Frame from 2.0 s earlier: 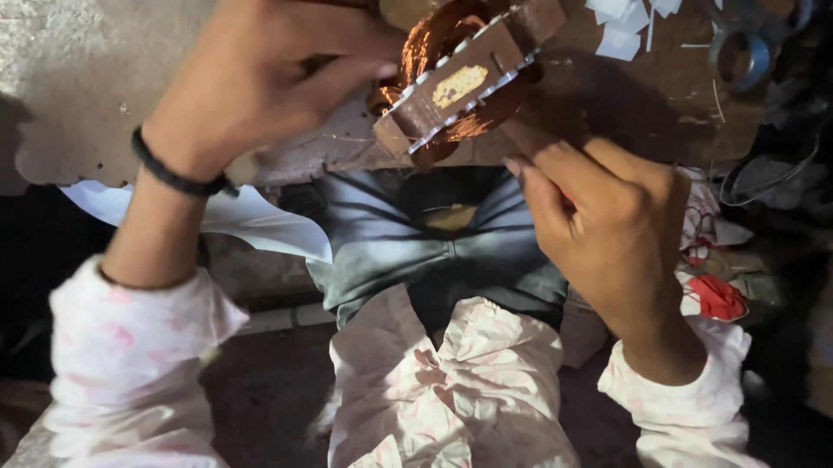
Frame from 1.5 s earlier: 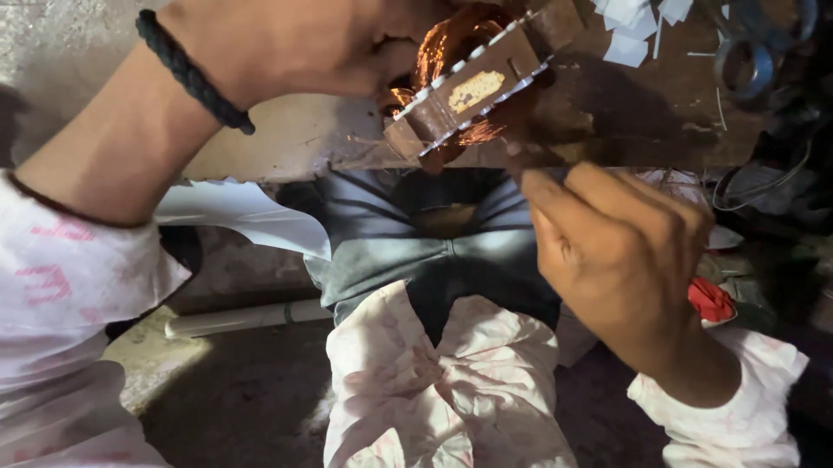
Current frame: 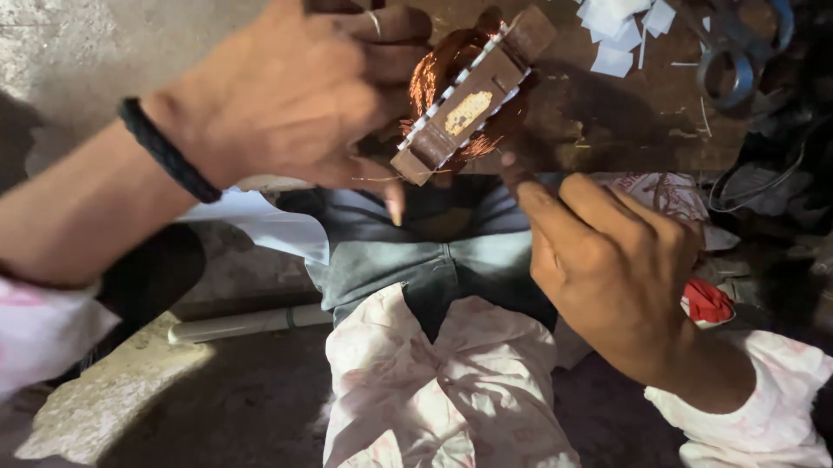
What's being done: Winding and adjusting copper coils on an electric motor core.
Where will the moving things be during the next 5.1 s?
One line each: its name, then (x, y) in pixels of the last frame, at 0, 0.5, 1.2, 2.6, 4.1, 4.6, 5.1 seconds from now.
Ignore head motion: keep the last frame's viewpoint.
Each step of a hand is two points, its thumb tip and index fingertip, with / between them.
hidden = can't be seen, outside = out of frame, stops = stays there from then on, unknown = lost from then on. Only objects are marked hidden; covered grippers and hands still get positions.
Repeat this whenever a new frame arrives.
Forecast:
motor stator core with copper coils: (467, 101) (462, 95) stops
red-handled screwdriver: hidden (536, 181) (531, 191) (570, 189) outside stops
left hand: (386, 198)/(412, 99) (403, 178)/(408, 99) (401, 144)/(412, 93) (390, 178)/(404, 109) (404, 184)/(405, 110) (421, 162)/(408, 99) (413, 171)/(405, 98)
right hand: (536, 208)/(524, 187) (535, 187)/(526, 172) (529, 206)/(526, 189) (543, 169)/(540, 138) (499, 147)/(503, 136) (495, 155)/(495, 144) (553, 166)/(572, 123)

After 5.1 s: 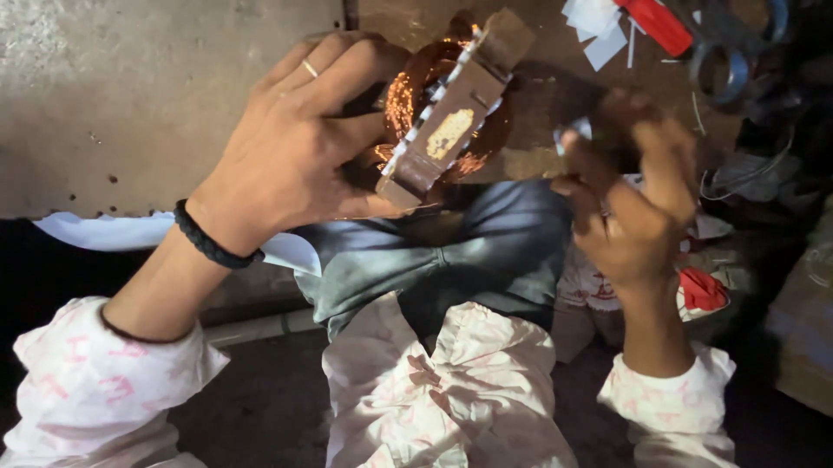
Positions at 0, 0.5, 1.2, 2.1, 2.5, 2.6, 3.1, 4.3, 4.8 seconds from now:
small white insulation paper piece: (573, 134) hidden hidden hidden hidden hidden hidden (575, 132) (526, 166)
left hand: (408, 194)/(396, 123) (412, 206)/(388, 134) (411, 208)/(394, 132) (398, 207)/(398, 139) (394, 202)/(396, 128) (392, 194)/(404, 121) (397, 209)/(402, 144) (401, 196)/(410, 127) (400, 211)/(405, 128)
right hand: (548, 179)/(566, 137) (577, 176)/(576, 161) (495, 164)/(494, 159) (479, 164)/(479, 149) (471, 167)/(491, 168) (463, 160)/(476, 151) (461, 174)/(478, 159) (566, 151)/(591, 110) (527, 163)/(528, 144)

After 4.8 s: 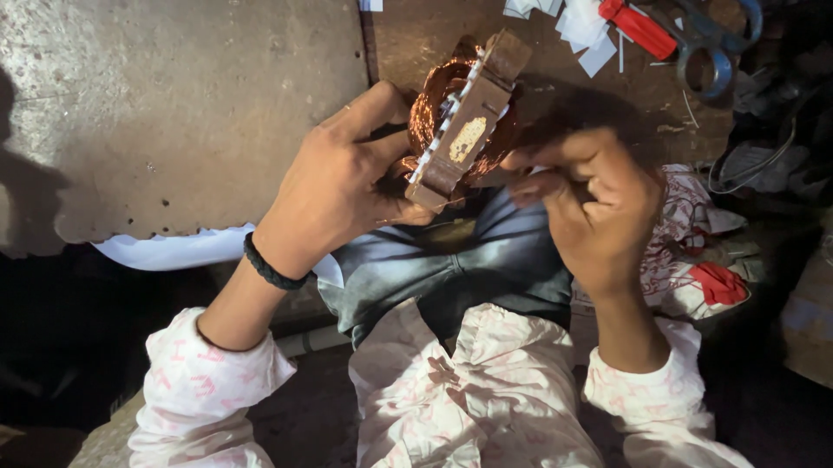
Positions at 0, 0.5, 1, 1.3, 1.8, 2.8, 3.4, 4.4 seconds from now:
left hand: (426, 217)/(429, 142) (423, 217)/(429, 143) (424, 212)/(429, 140) (427, 210)/(432, 139) (423, 213)/(427, 147) (427, 223)/(432, 147) (427, 200)/(432, 138) (439, 209)/(448, 145)
right hand: (541, 167)/(541, 150) (543, 174)/(530, 164) (503, 168)/(499, 166) (499, 169)/(493, 151) (478, 160)/(480, 142) (488, 167)/(489, 148) (487, 152)/(479, 136) (502, 149)/(507, 152)

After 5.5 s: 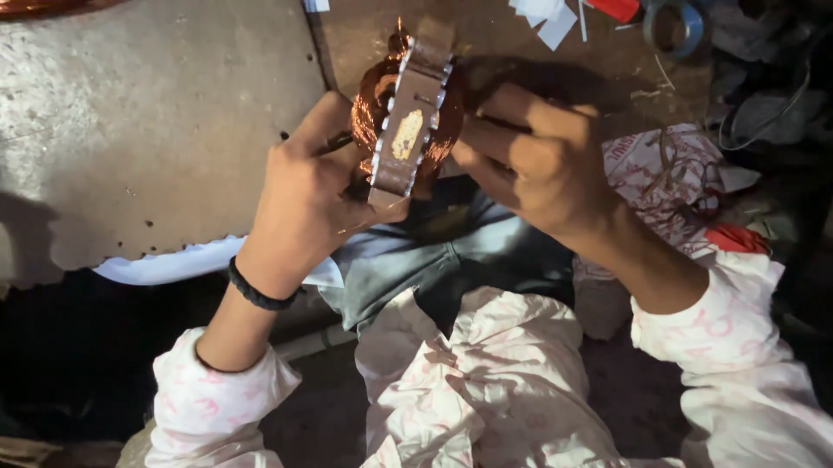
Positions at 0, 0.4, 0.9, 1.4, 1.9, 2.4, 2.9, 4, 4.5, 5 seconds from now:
motor stator core with copper coils: (409, 120) (412, 120) (402, 113) (411, 126) (403, 117) (424, 137) (407, 123) (416, 124) (424, 123) (409, 125)
red-handled screwdriver: (614, 5) (614, 5) (614, 5) (614, 5) (614, 5) outside (662, 86) (539, 179) (548, 179) (564, 115)
left hand: (402, 202)/(393, 138) (412, 200)/(393, 140) (403, 205)/(389, 140) (399, 210)/(393, 145) (402, 201)/(390, 138) (463, 229)/(326, 92) (434, 231)/(324, 62) (444, 231)/(328, 44) (454, 224)/(343, 43) (440, 251)/(304, 86)
right hand: (460, 133)/(453, 123) (445, 143)/(445, 118) (448, 136)/(465, 139) (451, 153)/(452, 138) (460, 132)/(460, 100) (598, 35)/outside (674, 86)/(663, 52) (514, 180)/(524, 177) (531, 177)/(552, 183) (574, 164)/(558, 160)

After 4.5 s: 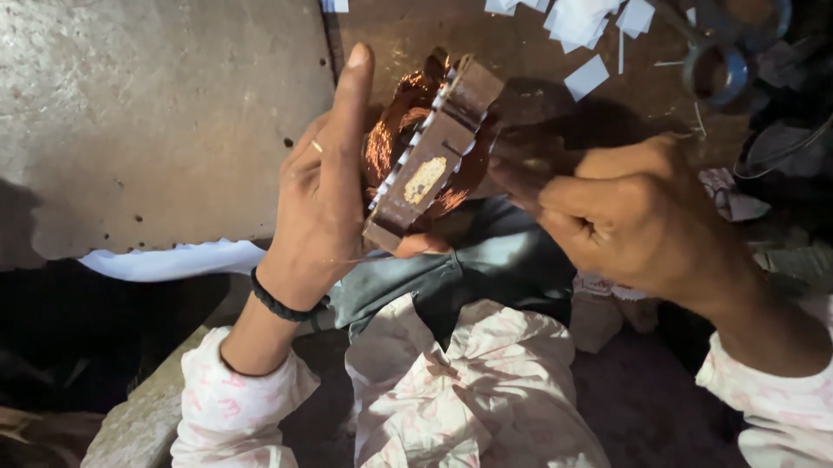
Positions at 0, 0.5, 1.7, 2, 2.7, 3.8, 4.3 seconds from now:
motor stator core with copper coils: (429, 153) (414, 153) (435, 166) (442, 162) (439, 161) (441, 154) (449, 147)
red-handled screwdriver: (553, 212) (573, 147) (621, 115) stops
left hand: (452, 255)/(349, 68) (436, 279)/(306, 109) (438, 227)/(378, 88) (439, 223)/(378, 90) (434, 212)/(387, 88) (433, 207)/(389, 81) (433, 209)/(396, 87)
right hand: (535, 208)/(556, 216) (581, 198)/(565, 193) (477, 183)/(477, 167) (477, 192)/(476, 177) (468, 186)/(457, 175) (478, 195)/(480, 178) (486, 187)/(481, 168)

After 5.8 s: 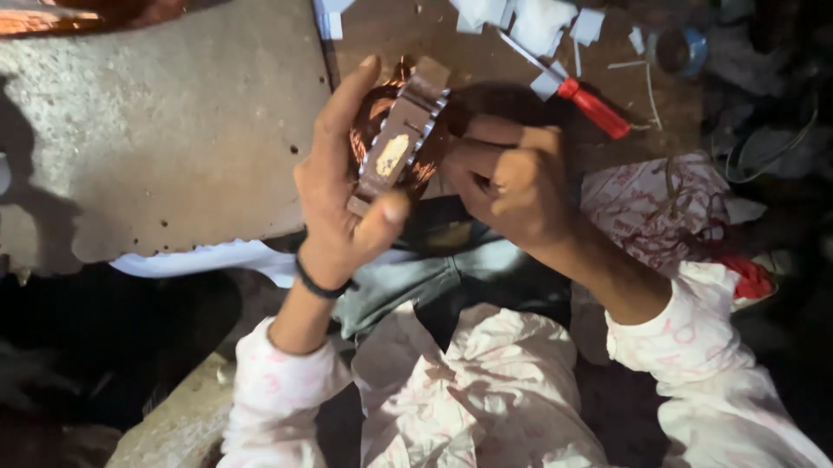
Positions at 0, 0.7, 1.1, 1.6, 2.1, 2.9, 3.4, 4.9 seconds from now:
left hand: (396, 194)/(355, 75) (417, 199)/(377, 77) (395, 203)/(368, 101) (408, 209)/(389, 95) (407, 203)/(390, 92) (402, 212)/(377, 96) (393, 194)/(378, 106) (407, 191)/(383, 100)
right hand: (451, 162)/(450, 160) (451, 167)/(442, 148) (456, 168)/(439, 152) (431, 178)/(424, 163) (443, 168)/(436, 161) (427, 172)/(417, 162) (420, 175)/(415, 150) (450, 171)/(432, 161)

